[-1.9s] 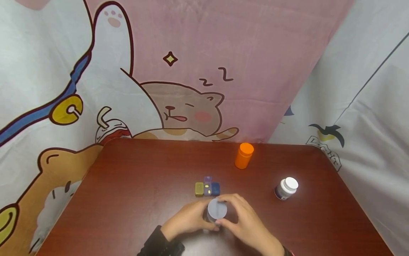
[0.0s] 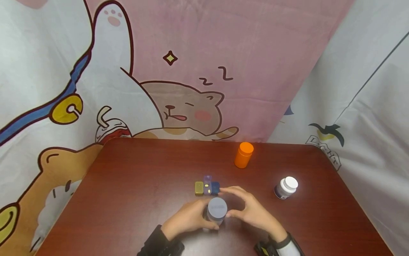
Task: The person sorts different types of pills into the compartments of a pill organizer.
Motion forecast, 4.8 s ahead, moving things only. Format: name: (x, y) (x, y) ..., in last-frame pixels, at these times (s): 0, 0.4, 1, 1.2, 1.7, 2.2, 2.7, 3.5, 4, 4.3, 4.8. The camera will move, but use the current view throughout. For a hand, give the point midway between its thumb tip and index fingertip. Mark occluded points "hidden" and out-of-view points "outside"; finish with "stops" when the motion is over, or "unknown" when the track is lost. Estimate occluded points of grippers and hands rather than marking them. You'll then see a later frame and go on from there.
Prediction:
right hand: (222, 206) (216, 211) (206, 212) (208, 211) (225, 209) (222, 210) (213, 213) (211, 214) (222, 209) (219, 210) (210, 212)

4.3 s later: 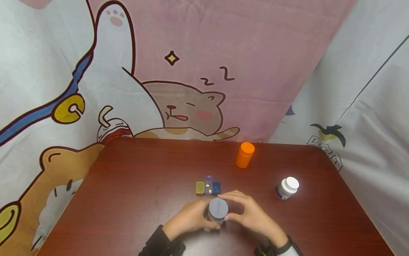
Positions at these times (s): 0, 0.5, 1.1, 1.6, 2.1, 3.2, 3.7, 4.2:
gray pill bottle: (217, 218) (215, 217) (216, 216) (217, 218) (217, 218) (217, 214) (222, 206) (263, 175)
gray bottle cap: (219, 208) (218, 208) (219, 208) (219, 208) (219, 208) (219, 207) (227, 197) (267, 167)
left hand: (221, 218) (220, 215) (220, 216) (220, 216) (220, 216) (220, 216) (220, 210) (215, 206)
right hand: (221, 210) (211, 212) (210, 211) (220, 209) (218, 210) (214, 211) (224, 197) (266, 168)

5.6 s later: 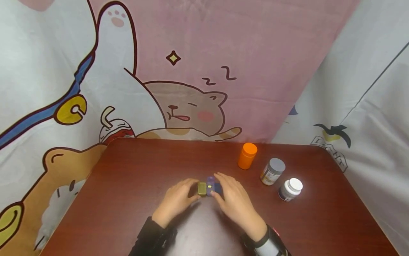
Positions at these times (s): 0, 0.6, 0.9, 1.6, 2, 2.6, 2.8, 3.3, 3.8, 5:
right hand: (212, 186) (207, 188) (209, 195) (206, 203) (208, 199) (206, 196) (205, 195) (201, 197) (202, 198) (204, 176)

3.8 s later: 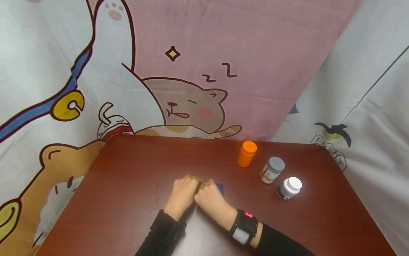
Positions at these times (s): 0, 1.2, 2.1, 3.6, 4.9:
orange pill bottle: (247, 154) (247, 154) (245, 154) (234, 196) (215, 224)
left hand: (198, 188) (201, 186) (201, 185) (201, 202) (220, 227)
right hand: (201, 196) (203, 174) (246, 145) (233, 192) (208, 225)

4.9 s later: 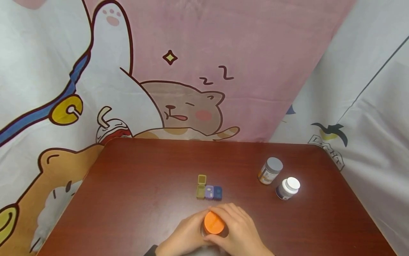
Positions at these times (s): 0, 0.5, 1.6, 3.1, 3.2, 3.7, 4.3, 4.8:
left hand: (219, 228) (217, 230) (214, 227) (214, 230) (214, 230) (214, 231) stops
right hand: (206, 226) (209, 227) (205, 225) (211, 223) (213, 222) (221, 227) (214, 226) (204, 225)

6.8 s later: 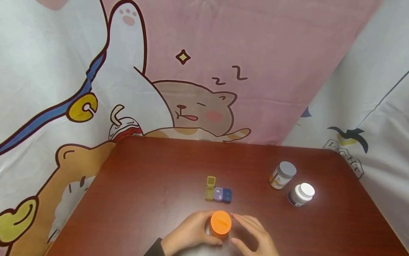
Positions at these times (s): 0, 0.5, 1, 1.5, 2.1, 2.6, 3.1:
right hand: (232, 231) (220, 228) (215, 227) (218, 226) (228, 233) (217, 228) (214, 226)

